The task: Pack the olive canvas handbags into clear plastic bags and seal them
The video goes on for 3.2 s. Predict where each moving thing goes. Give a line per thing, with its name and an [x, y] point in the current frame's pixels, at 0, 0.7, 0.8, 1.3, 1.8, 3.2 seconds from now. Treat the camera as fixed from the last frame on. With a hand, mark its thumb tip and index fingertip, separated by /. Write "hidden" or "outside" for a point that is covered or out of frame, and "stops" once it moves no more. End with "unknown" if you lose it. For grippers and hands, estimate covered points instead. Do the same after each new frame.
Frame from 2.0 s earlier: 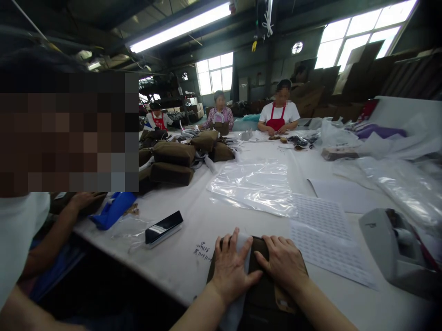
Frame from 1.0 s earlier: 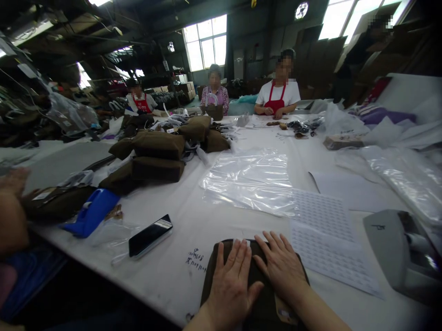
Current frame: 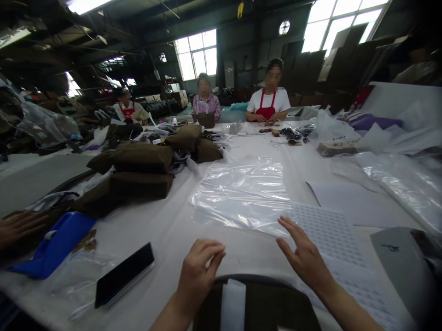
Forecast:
clear plastic bag: [242, 196] [245, 201] [244, 200] [244, 210] [249, 226] [258, 224]
left hand: [222, 252]/[227, 248] [233, 195]/[234, 195] [235, 197]/[236, 198] [207, 243]/[219, 239] [213, 264]/[212, 269] [201, 248]/[191, 260]
right hand: [278, 241]/[277, 223] [270, 235]/[267, 233] [269, 227]/[265, 219] [265, 235]/[260, 235] [300, 268]/[292, 263] [309, 254]/[322, 265]

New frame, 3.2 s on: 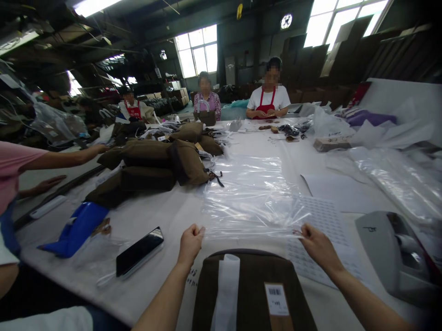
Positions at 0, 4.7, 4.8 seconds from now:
olive canvas handbag: [250, 296] [254, 270] [247, 259]
clear plastic bag: [254, 210] [253, 229] [247, 222]
left hand: [204, 228]/[196, 237] [167, 209]/[170, 215] [173, 190]/[176, 197]

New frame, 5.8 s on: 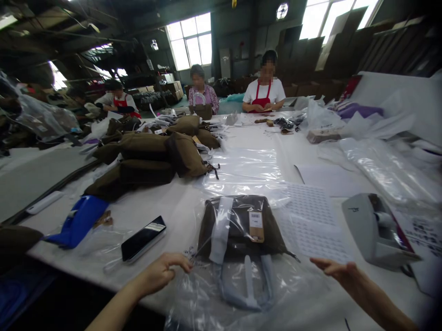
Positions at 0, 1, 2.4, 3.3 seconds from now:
sheet of small stickers: [318, 239] [332, 231] [329, 226] [335, 222]
left hand: [181, 272]/[193, 274] [319, 231]/[318, 224] [323, 226]/[323, 222] [329, 220]/[326, 209]

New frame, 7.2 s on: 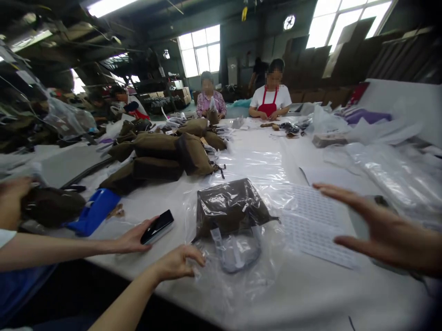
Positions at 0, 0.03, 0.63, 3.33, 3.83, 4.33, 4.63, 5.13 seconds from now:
olive canvas handbag: [231, 210] [231, 210] [231, 210] hidden [237, 221] [233, 219] [237, 218] [241, 217]
clear plastic bag: [233, 239] [233, 239] [240, 246] hidden [252, 259] [248, 257] [252, 254] [243, 244]
left hand: [197, 279]/[203, 270] [196, 280]/[201, 272] [185, 285]/[195, 284] [248, 259]/[243, 247] [245, 259]/[238, 241] [248, 262]/[237, 241] [247, 254]/[237, 233] [239, 313]/[237, 296]

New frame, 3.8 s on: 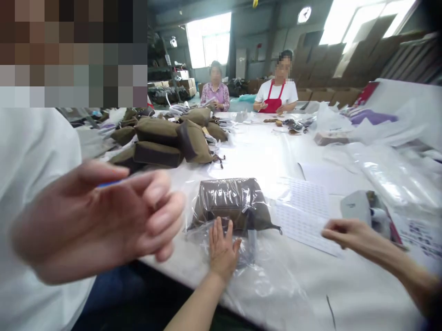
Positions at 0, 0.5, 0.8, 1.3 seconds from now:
clear plastic bag: [242, 241] [237, 239] [242, 236] [235, 227]
left hand: [235, 240]/[230, 223] [238, 242]/[230, 223] [238, 236]/[230, 216] [224, 283]/[225, 270]

